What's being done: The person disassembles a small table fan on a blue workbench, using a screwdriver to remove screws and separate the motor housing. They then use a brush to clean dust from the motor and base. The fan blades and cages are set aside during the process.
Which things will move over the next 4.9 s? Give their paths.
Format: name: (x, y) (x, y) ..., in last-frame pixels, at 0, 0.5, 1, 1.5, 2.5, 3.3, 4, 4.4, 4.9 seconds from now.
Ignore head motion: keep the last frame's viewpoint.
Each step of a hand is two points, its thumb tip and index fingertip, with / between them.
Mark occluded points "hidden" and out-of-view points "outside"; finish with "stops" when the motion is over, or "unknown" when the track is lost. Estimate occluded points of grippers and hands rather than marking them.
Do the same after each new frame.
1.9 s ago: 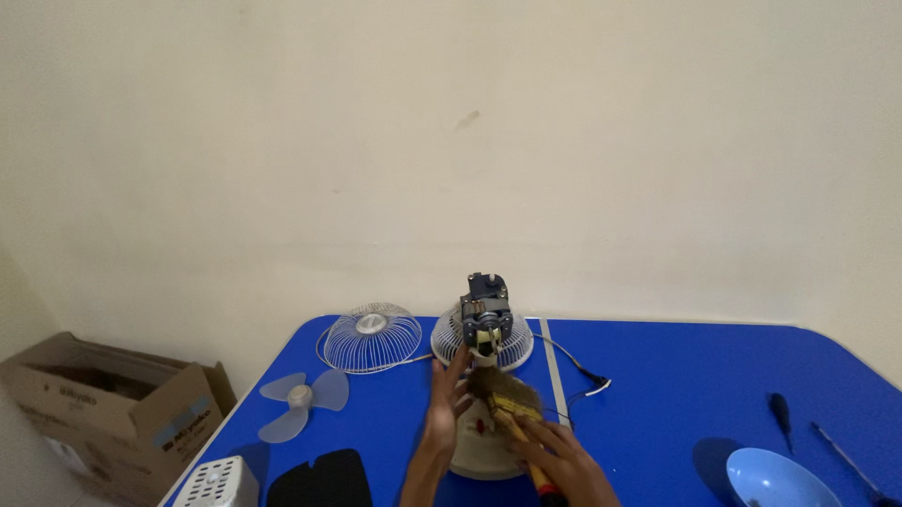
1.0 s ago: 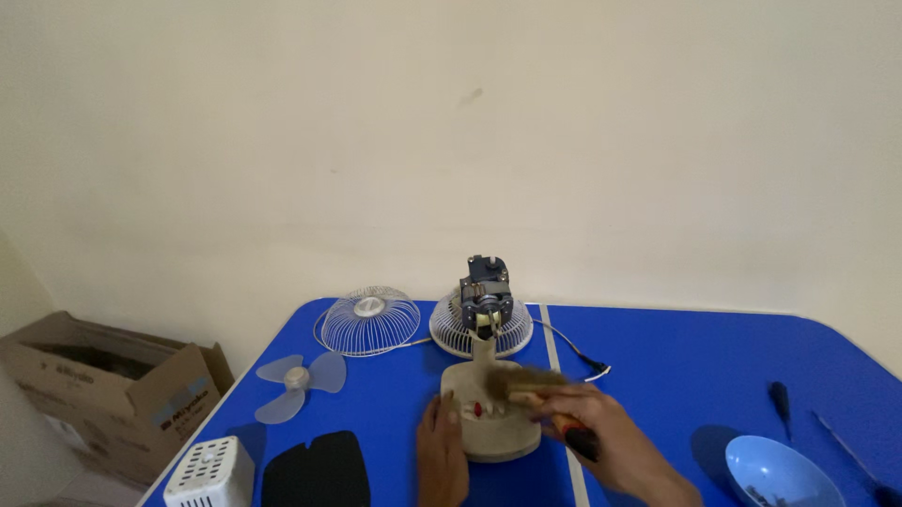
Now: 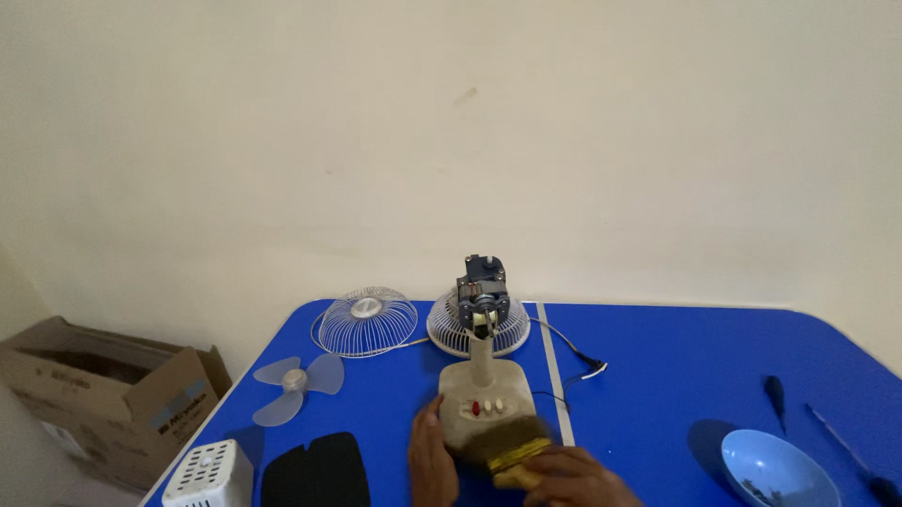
wide paintbrush with wooden handle and red-black tip: (524, 468) (533, 418) (527, 383) (522, 384) (490, 452) (455, 446) (447, 410) (435, 393) (428, 365)
left hand: (427, 413)/(441, 396) (464, 435)/(442, 401) (466, 430)/(443, 397) (465, 428)/(442, 397) (429, 434)/(430, 430) (446, 461)/(430, 419) (440, 441)/(422, 404) (408, 424)/(409, 399) (403, 357)/(407, 350)
right hand: (548, 505)/(537, 498) (554, 453)/(539, 431) (541, 411)/(528, 393) (540, 418)/(516, 392) (469, 486)/(464, 472) (514, 495)/(550, 416) (517, 494)/(545, 431) stops

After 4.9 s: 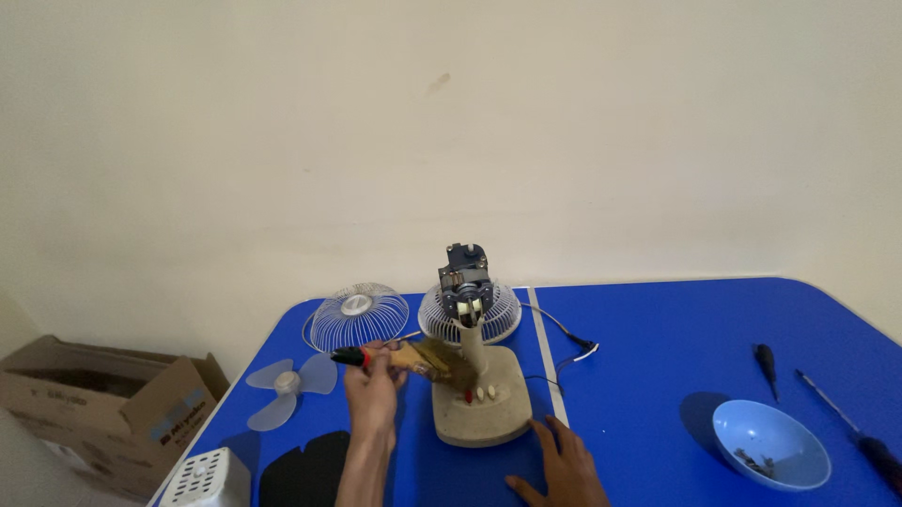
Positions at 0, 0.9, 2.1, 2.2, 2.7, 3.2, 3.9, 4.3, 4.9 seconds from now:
wide paintbrush with wooden handle and red-black tip: (409, 359) (370, 344) (411, 397) (406, 401) (394, 398) (436, 390) (463, 394) (438, 422) (530, 401)
left hand: (381, 353)/(387, 346) (345, 336)/(349, 331) (383, 390)/(388, 380) (377, 395)/(381, 385) (362, 394)/(364, 385) (417, 380)/(416, 378) (453, 380)/(455, 377) (415, 412)/(420, 403) (547, 420)/(525, 376)
right hand: (511, 481)/(538, 417) (482, 449)/(496, 382) (484, 448)/(505, 377) (491, 453)/(507, 379) (499, 456)/(510, 380) (506, 449)/(522, 378) (531, 430)/(548, 385) (533, 419)/(547, 393) (516, 428)/(532, 388)

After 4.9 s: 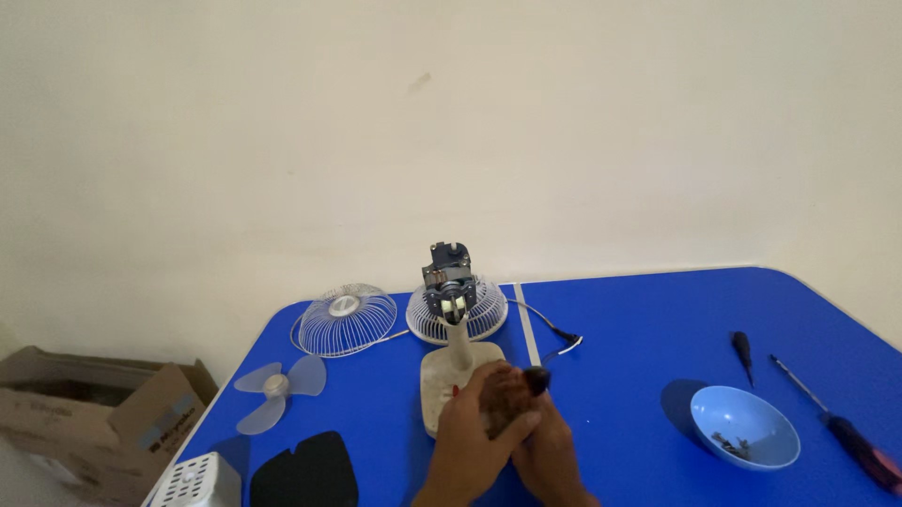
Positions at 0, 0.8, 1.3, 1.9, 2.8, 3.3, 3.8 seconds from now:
wide paintbrush with wooden handle and red-black tip: (513, 393) (552, 379) (572, 303) (541, 234) (454, 215) (491, 230) (554, 298)
left hand: (528, 411)/(506, 370) (465, 417)/(440, 392) (460, 388)/(424, 364) (465, 295)/(409, 253) (456, 298)/(419, 263) (460, 300)/(421, 263) (468, 327)/(421, 294)
right hand: (501, 420)/(515, 380) (542, 390)/(563, 380) (548, 305)/(569, 297) (526, 251)/(536, 222) (470, 225)/(453, 201) (503, 235)/(503, 218) (549, 305)/(553, 296)

